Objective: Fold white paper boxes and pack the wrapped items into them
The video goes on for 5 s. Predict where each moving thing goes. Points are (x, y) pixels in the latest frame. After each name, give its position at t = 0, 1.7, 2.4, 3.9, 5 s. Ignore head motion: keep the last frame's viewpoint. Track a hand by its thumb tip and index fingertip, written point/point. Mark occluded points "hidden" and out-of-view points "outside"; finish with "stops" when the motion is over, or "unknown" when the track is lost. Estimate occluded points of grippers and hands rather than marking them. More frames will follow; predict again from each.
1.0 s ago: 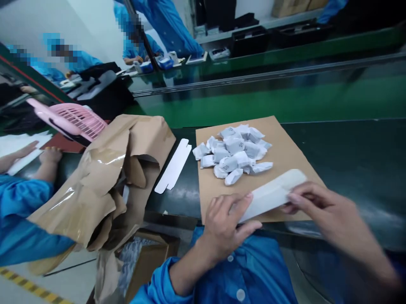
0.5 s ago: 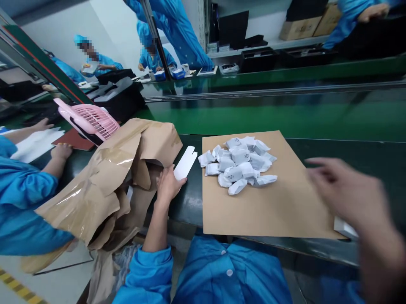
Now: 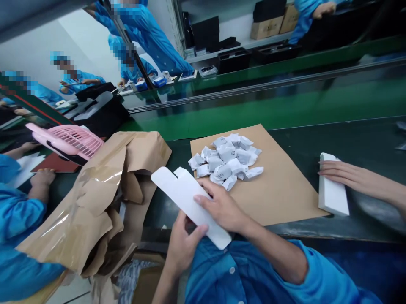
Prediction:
white paper box: (190, 204) (213, 192) (239, 217) (237, 222) (210, 211)
right hand: (198, 195)/(191, 184) (227, 232)/(228, 200) (245, 181)/(239, 187) (231, 215)/(226, 206) (227, 235)/(220, 207)

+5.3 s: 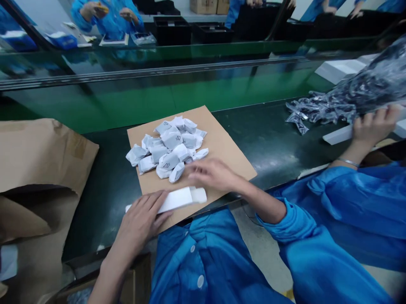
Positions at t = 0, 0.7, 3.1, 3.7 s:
white paper box: (171, 201) (166, 193) hidden hidden
small wrapped item: (200, 154) (208, 167) hidden hidden
torn brown paper package: (38, 190) (38, 190) outside outside
left hand: (169, 212)/(168, 190) (160, 207)/(154, 190) outside outside
right hand: (193, 175)/(186, 170) (205, 175)/(204, 162) (83, 191)/(80, 176) (39, 154)/(52, 162)

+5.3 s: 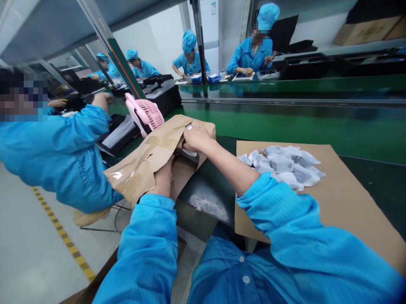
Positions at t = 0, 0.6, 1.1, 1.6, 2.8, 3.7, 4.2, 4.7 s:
thick stack of flat white boxes: hidden hidden (219, 196) (234, 211) (202, 202) (241, 209) (234, 209) (239, 200)
white paper band: hidden hidden (225, 202) (226, 198) (222, 194) (168, 185) stops
right hand: (185, 144)/(184, 137) (194, 153)/(191, 143) (228, 226)/(235, 182) (246, 208)/(243, 193) (216, 226)/(220, 192) (250, 217)/(240, 197) (249, 227)/(245, 194) (236, 253)/(254, 195)

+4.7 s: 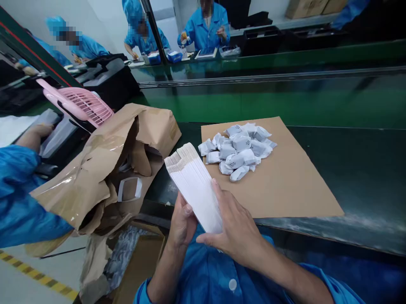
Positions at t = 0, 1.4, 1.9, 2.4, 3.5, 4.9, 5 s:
thick stack of flat white boxes: (197, 187) (187, 193) (181, 195) (167, 206) (167, 187) (189, 206) (189, 196)
thin stack of flat white boxes: hidden (198, 177) (199, 175) (190, 147) (179, 148) (161, 168) (161, 168)
left hand: (188, 202)/(190, 182) (172, 191)/(188, 179) (165, 193)/(180, 177) (152, 210)/(173, 178) (152, 215)/(177, 170) (173, 209)/(197, 177) (182, 204)/(196, 174)
right hand: (198, 238)/(212, 179) (220, 219)/(209, 171) (224, 197)/(213, 170) (235, 153)/(214, 136) (180, 135)/(177, 137) (218, 198)/(212, 204) (217, 186)/(208, 189)

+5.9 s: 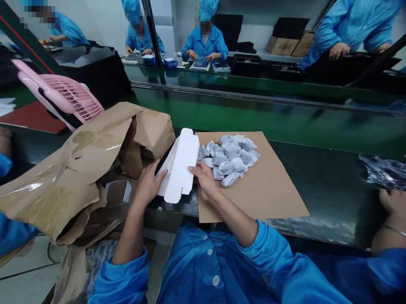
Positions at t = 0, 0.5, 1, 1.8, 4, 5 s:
thick stack of flat white boxes: (182, 165) (175, 162) (177, 154) (185, 156) stops
white paper box: hidden hidden hidden (186, 172) (241, 242) (235, 233)
left hand: (166, 168)/(160, 158) (161, 166)/(161, 163) (166, 157)/(177, 158) (182, 168)/(177, 159) (228, 221)/(233, 224) (216, 230)/(219, 232)
right hand: (189, 167)/(190, 163) (180, 162)/(182, 159) (179, 154)/(181, 152) (197, 183)/(197, 179) (244, 253)/(231, 259) (240, 240)/(233, 217)

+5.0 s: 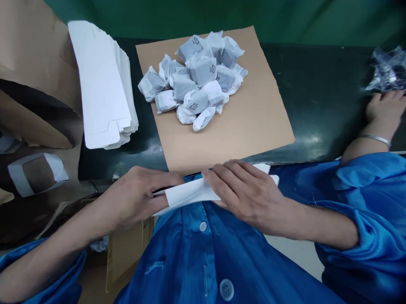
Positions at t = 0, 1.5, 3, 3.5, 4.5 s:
white paper box: (206, 189) (197, 143) (195, 145) (208, 182) (200, 176)
right hand: (214, 193)/(204, 171) (234, 155)/(232, 137) (214, 163)/(216, 117) (214, 184)/(201, 159) (203, 135)/(201, 133)

